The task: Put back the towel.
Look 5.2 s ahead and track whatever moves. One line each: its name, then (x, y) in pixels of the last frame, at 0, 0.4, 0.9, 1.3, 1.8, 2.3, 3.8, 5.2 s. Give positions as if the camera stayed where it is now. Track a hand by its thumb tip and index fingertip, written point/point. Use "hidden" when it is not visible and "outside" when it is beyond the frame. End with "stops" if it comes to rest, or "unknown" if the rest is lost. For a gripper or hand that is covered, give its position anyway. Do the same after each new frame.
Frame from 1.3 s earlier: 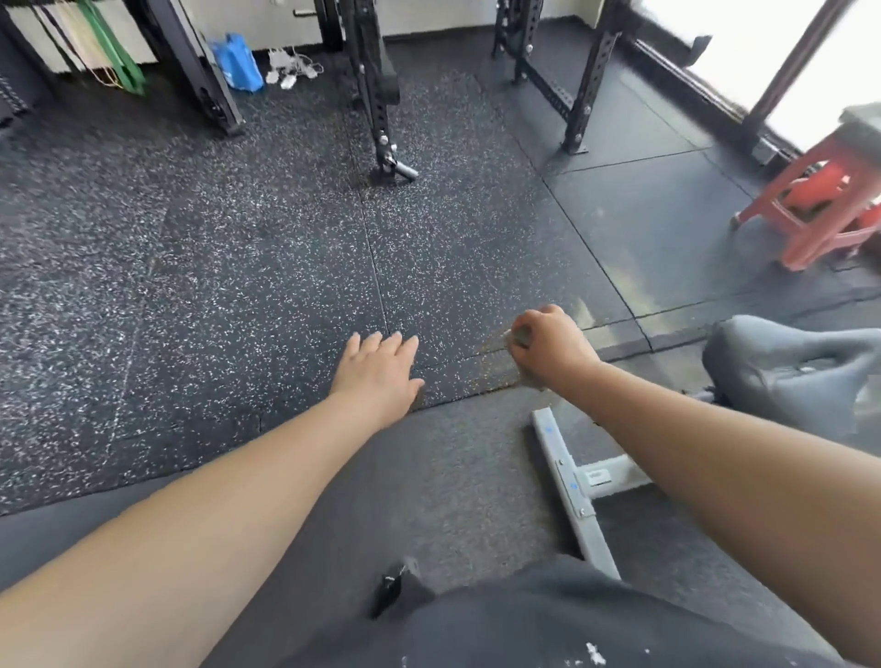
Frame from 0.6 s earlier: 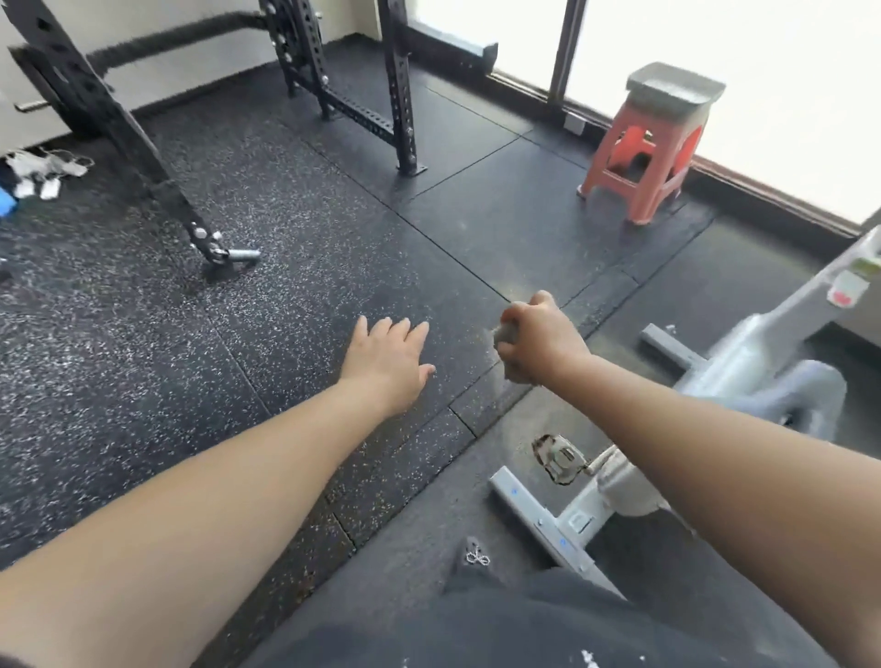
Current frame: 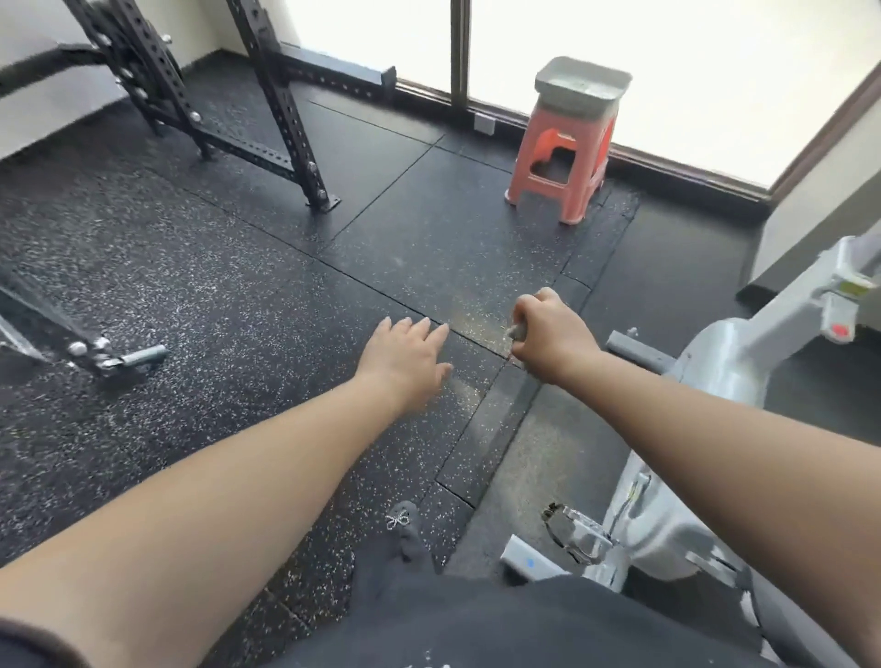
small gray towel: (518, 337) (499, 226) (540, 119) (535, 57) (558, 15) outside (593, 52) (586, 81)
left hand: (450, 358)/(445, 315) (417, 241)/(417, 212) (469, 123)/(473, 97) (470, 44)/(472, 22) (504, 7)/outside outside (587, 50)/(590, 43) (576, 78)/(580, 74)
right hand: (517, 342)/(518, 328) (496, 228)/(498, 219) (535, 117)/(540, 109) (527, 53)/(535, 45) (553, 10)/(562, 5) outside (600, 44)/(598, 46) (594, 82)/(601, 77)

